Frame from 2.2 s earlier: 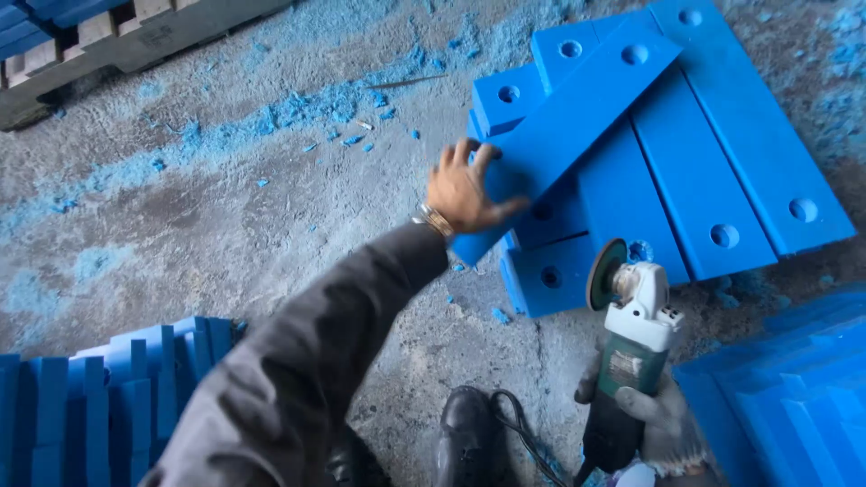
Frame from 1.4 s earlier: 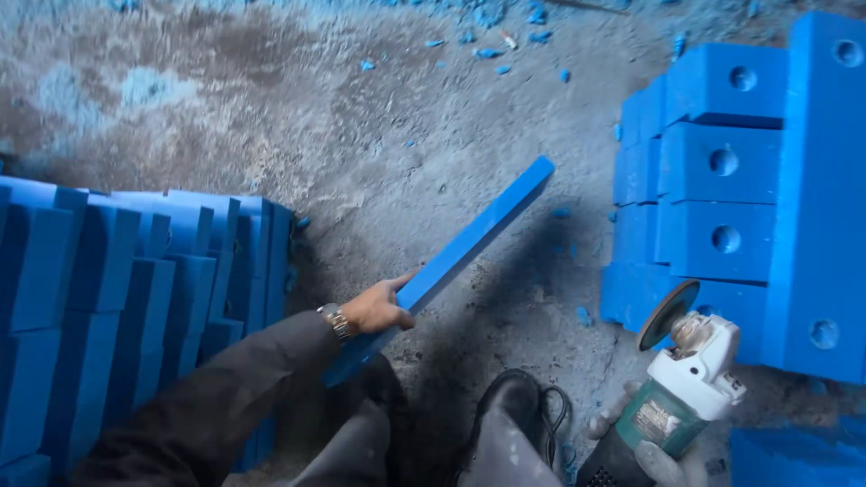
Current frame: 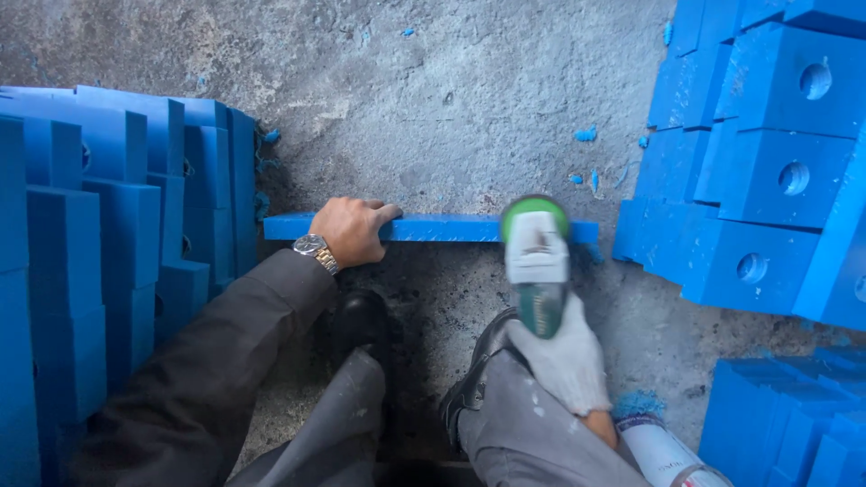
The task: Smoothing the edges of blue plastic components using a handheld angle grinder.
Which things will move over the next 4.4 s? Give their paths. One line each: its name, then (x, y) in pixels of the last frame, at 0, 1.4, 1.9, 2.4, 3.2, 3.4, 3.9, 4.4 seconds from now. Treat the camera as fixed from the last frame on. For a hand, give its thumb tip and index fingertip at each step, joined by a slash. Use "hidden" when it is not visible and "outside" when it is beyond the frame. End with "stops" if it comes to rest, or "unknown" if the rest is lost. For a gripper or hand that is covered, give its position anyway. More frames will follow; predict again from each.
angle grinder with green disc: (537, 277) (568, 273) (576, 294) (447, 277) (481, 266) (408, 270) (569, 294) (567, 311)
blue plastic plank with two holes: (433, 229) (435, 226) (442, 231) (421, 234) (411, 229) (416, 225) (431, 227) (421, 225)
left hand: (374, 239)/(393, 209) (378, 234)/(384, 213) (327, 242)/(328, 218) (295, 232)/(301, 221) (294, 231)/(295, 222) (293, 228)/(294, 216) (299, 228)/(300, 210) (297, 234)/(298, 209)
right hand: (512, 331)/(554, 297) (535, 323)/(562, 311) (545, 350)/(575, 329) (443, 342)/(471, 291) (470, 326)/(502, 276) (413, 326)/(436, 266) (541, 342)/(573, 324) (543, 367)/(567, 343)

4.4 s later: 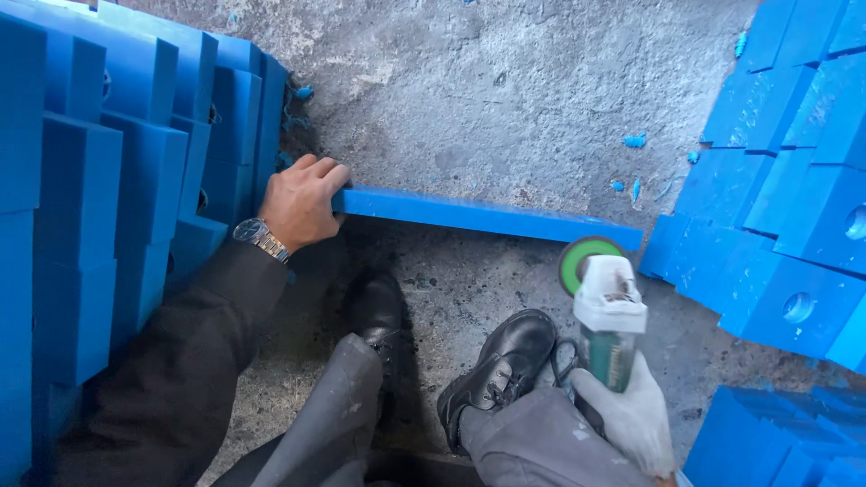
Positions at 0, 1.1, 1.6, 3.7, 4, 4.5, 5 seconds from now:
angle grinder with green disc: (608, 327) (416, 280) (422, 272) (759, 429) (720, 390) (726, 390) (664, 388)
blue plastic plank with two holes: (467, 216) (519, 224) (515, 223) (609, 150) (605, 148) (616, 149) (619, 145)
left hand: (334, 205)/(342, 178) (373, 224)/(371, 201) (372, 221)/(369, 203) (553, 237)/(617, 191) (551, 243)/(617, 198) (555, 245)/(626, 203) (572, 238)/(643, 197)
right hand: (578, 381)/(600, 359) (381, 327)/(415, 285) (393, 316)/(421, 278) outside/(729, 351) (658, 457)/(665, 351) (652, 451)/(661, 356) (610, 461)/(616, 368)

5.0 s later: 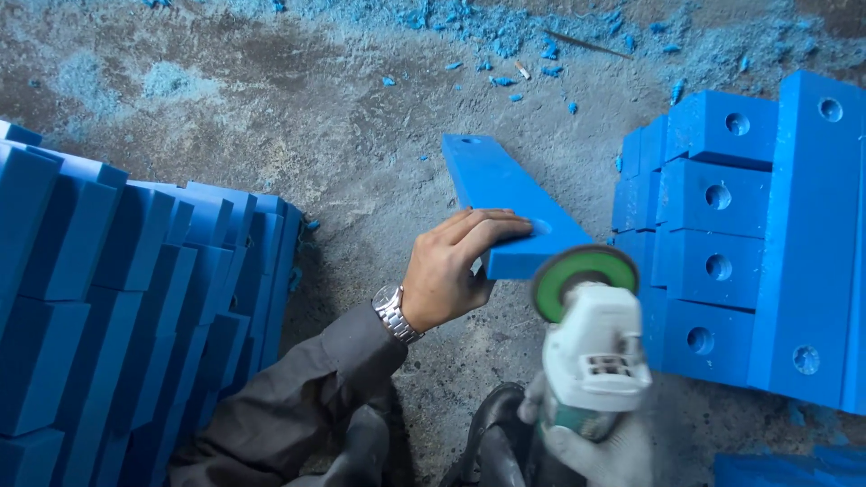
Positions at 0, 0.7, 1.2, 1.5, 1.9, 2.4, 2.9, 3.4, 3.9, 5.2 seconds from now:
angle grinder with green disc: (591, 376) (607, 378) (650, 404) (618, 387) (586, 384) (571, 381) (544, 359) (543, 363) (573, 358) (435, 332)
blue plastic plank with two holes: (507, 200) (511, 205) (478, 227) (478, 226) (475, 239) (475, 300) (463, 301) (461, 303) (457, 299) (487, 286)
left hand: (496, 262)/(521, 228) (513, 272)/(545, 247) (446, 364)/(452, 366) (421, 371)/(435, 367) (450, 320)/(442, 279) (390, 319)/(420, 290) (395, 307)/(413, 284) (393, 307)/(410, 284) (393, 306)/(405, 285) (374, 300)/(361, 284)
right hand: (555, 438)/(557, 366) (568, 440)/(569, 356) (619, 446)/(622, 384) (592, 434)/(593, 383) (565, 431)/(564, 394) (552, 421)/(551, 395) (533, 400)/(530, 378) (534, 398)/(534, 377) (556, 386)/(548, 374) (413, 373)/(432, 343)

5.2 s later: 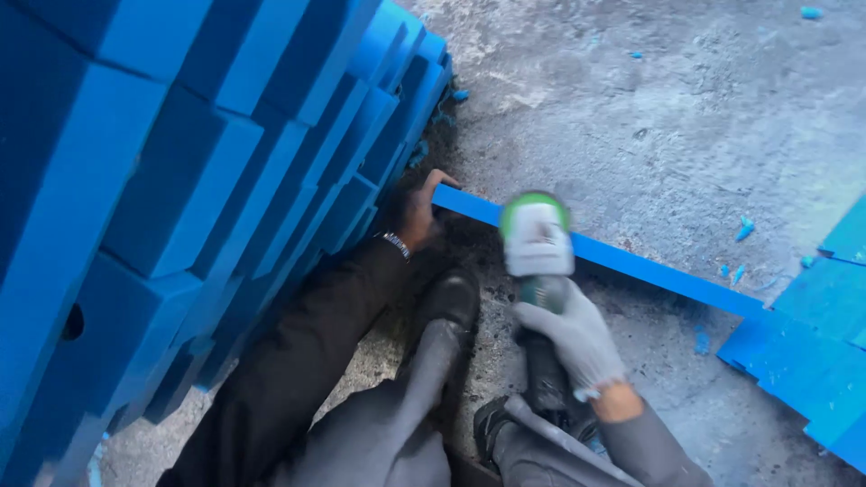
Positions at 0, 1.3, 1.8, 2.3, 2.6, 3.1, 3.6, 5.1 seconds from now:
angle grinder with green disc: (541, 281) outside outside (859, 469) (781, 416) (768, 424) (831, 458) (784, 469)
blue plastic plank with two holes: (593, 252) (605, 252) outside outside outside outside outside outside
left hand: (462, 211)/(455, 188) (643, 271)/(670, 252) (851, 201)/outside (788, 247)/outside (803, 258)/outside (800, 262)/outside (801, 257)/outside (788, 276)/outside
right hand: (506, 313)/(527, 288) outside/(791, 468) outside outside/(811, 432) (708, 470)/(737, 397) (705, 485)/(723, 413) outside/(782, 416) outside/(743, 408)

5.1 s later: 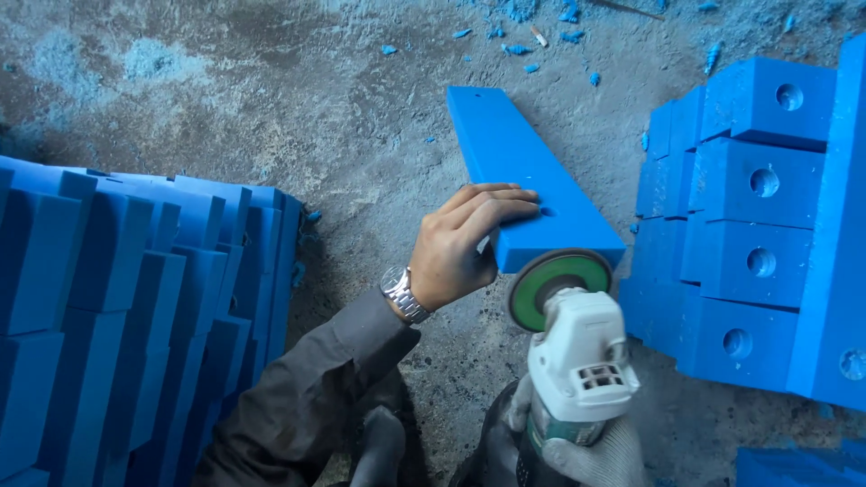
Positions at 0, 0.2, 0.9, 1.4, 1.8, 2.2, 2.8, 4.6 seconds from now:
angle grinder with green disc: (575, 379) (596, 370) (590, 378) (516, 382) (522, 383) (629, 377) (596, 360) hidden
blue plastic plank with two holes: (521, 169) (523, 170) (527, 173) (519, 172) (524, 170) (526, 171) (515, 160) outside
left hand: (504, 235)/(532, 208) (505, 237)/(529, 207) (505, 236)/(514, 204) (516, 245)/(523, 211) (513, 239)/(520, 208) (501, 230)/(515, 199) (500, 224)/(523, 195) outside
right hand: (549, 444)/(545, 345) (563, 439)/(561, 341) (557, 453)/(544, 362) (516, 464)/(504, 385) (521, 463)/(515, 387) (584, 432)/(601, 336) (567, 431)/(568, 350) unknown

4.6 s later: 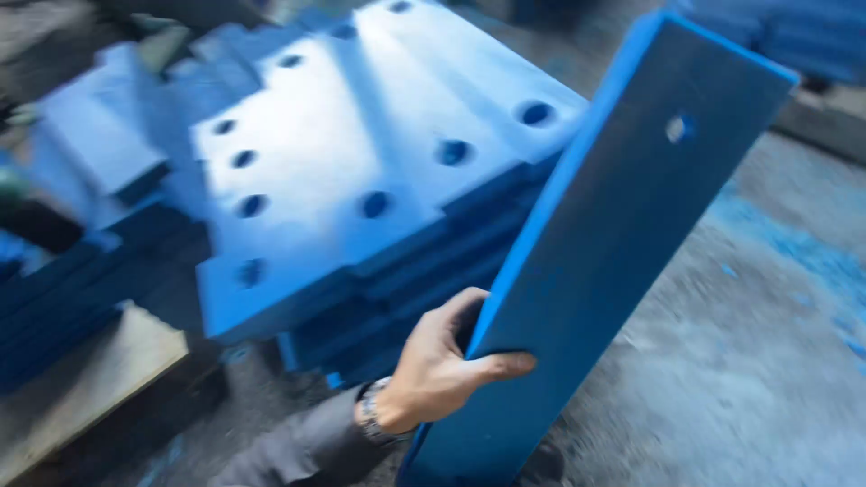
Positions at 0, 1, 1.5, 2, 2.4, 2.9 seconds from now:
blue plastic plank with two holes: (595, 257) (279, 184) (230, 199) (249, 187) (319, 218) hidden
left hand: (525, 367)/(515, 316) (287, 102)/(254, 105) (287, 273)/(278, 203) (304, 235)/(299, 201) outside outside

